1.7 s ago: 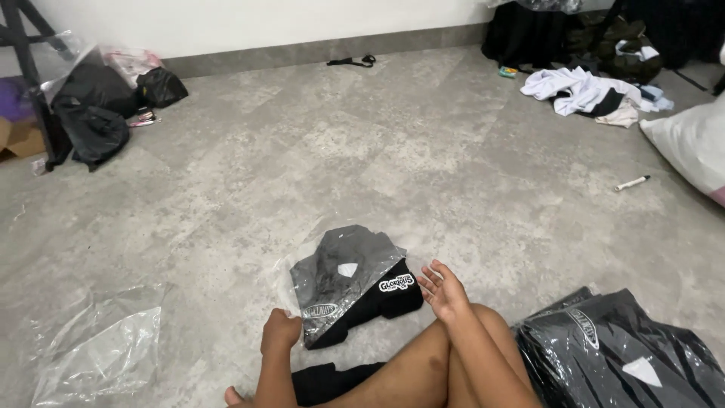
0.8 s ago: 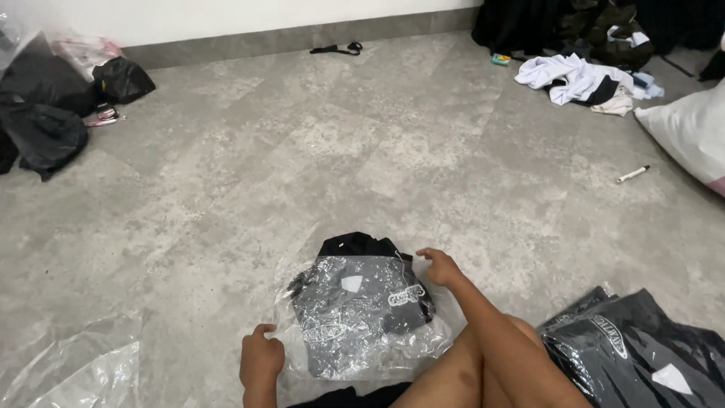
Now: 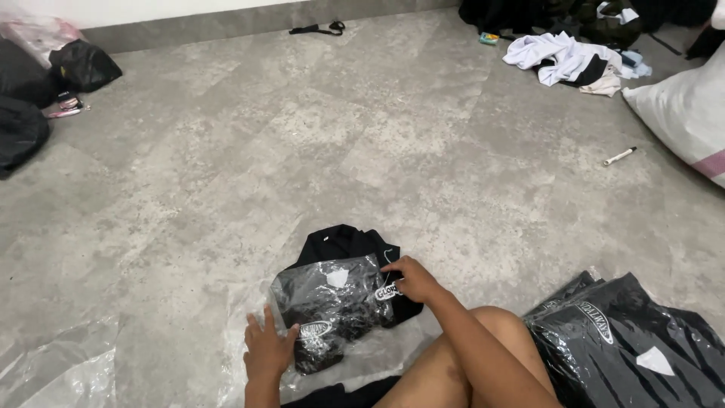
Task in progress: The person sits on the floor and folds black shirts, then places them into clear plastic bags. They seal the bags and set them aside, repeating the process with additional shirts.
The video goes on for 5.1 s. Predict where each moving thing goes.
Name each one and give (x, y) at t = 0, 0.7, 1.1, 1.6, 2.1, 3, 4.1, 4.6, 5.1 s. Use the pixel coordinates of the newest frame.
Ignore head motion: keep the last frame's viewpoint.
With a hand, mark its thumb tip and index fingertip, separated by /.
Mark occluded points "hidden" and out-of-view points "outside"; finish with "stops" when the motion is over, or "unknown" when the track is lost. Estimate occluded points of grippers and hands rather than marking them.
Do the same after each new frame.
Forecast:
clear plastic bag: (317, 329) (310, 330) (307, 328) (310, 330) (315, 332) (312, 328) (317, 328) (324, 319) (337, 316)
left hand: (297, 323)/(264, 306) (296, 326)/(265, 311) (296, 327)/(265, 311) (297, 327)/(266, 312) (302, 326)/(274, 305) (304, 325)/(275, 305) (304, 327)/(275, 308) (301, 314)/(277, 301) (249, 301)/(245, 307)
right hand: (399, 280)/(382, 271) (403, 271)/(403, 276) (432, 239)/(429, 235) (440, 241)/(443, 225) (380, 275)/(375, 267) (377, 268)/(372, 270) (466, 224)/(472, 223) (382, 276)/(383, 274) (408, 261)/(401, 261)

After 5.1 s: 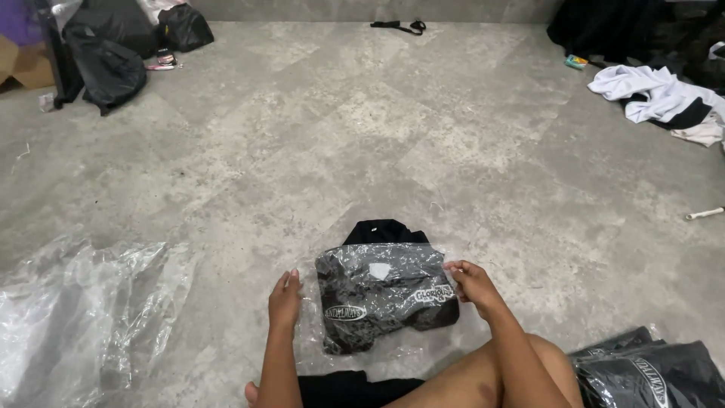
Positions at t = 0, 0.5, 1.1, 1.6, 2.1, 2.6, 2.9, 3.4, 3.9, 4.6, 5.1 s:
clear plastic bag: (374, 306) (375, 303) (345, 306) (310, 303) (278, 297) (265, 297) (260, 297) (260, 297) (260, 297) (260, 297) (276, 283)
black polo shirt with white logos: (383, 286) (383, 286) (383, 286) (402, 274) (423, 265) (431, 287) (431, 301) (426, 300) (408, 328) (420, 310) (433, 304)
left hand: (296, 271)/(288, 276) (284, 267)/(290, 264) (340, 291)/(311, 267) (332, 297)/(298, 277) (310, 319)/(308, 278) (353, 322)/(337, 286) (389, 312)/(369, 299) (399, 312)/(389, 315) (371, 309)/(377, 314) (355, 304)/(344, 298) (342, 306)/(342, 310)
right hand: (453, 270)/(446, 268) (460, 265)/(453, 261) (440, 268)/(455, 258) (440, 275)/(445, 279) (426, 307)/(426, 302) (414, 348)/(417, 306) (427, 254)/(428, 238) (422, 264)/(420, 257) (396, 310)/(393, 291) (415, 314)/(400, 281) (433, 302)/(417, 269)

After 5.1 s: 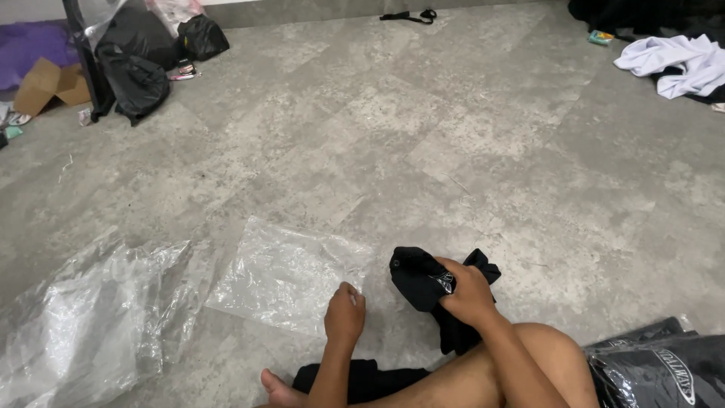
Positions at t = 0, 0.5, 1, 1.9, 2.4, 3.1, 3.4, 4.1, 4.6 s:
clear plastic bag: (292, 275) (310, 268) (316, 281) (337, 245) (349, 217) (348, 216) (345, 238) (352, 235) (350, 233)
black polo shirt with white logos: (442, 292) (427, 297) (434, 280) (443, 301) (428, 290) (410, 283) (408, 298) stops
left hand: (355, 296)/(356, 300) (364, 276)/(367, 274) (356, 268)/(358, 267) (396, 280)/(397, 278) (394, 279)/(382, 273) (388, 269)/(376, 269) (375, 263)/(369, 273) (375, 266)/(345, 280) (363, 265)/(336, 277)
right hand: (442, 291)/(426, 259) (415, 299)/(394, 273) (433, 280)/(417, 247) (418, 295)/(399, 278) (416, 278)/(421, 254) (405, 270)/(411, 253) (397, 272)/(414, 243) (402, 284)/(417, 260) (385, 290)/(379, 272)

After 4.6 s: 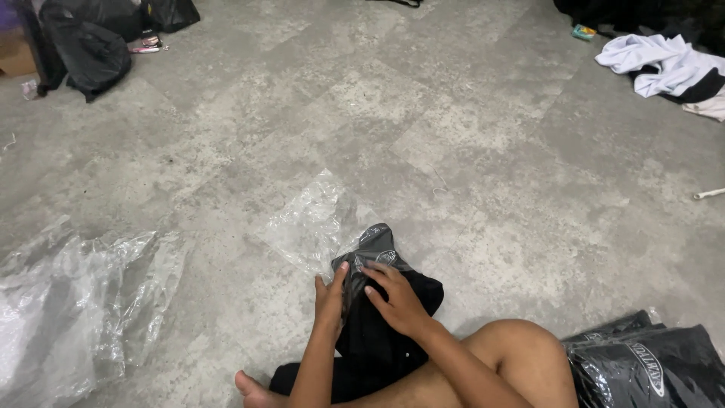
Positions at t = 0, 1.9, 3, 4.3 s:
clear plastic bag: (331, 229) (341, 234) (342, 245) (318, 246)
black polo shirt with white logos: (385, 300) (373, 301) (367, 306) (370, 315)
left hand: (345, 264)/(316, 275) (396, 293)/(393, 278) (309, 262)/(307, 273) (263, 281)/(264, 280)
right hand: (367, 290)/(361, 271) (345, 328)/(337, 296) (392, 290)/(390, 271) (406, 284)/(400, 253)

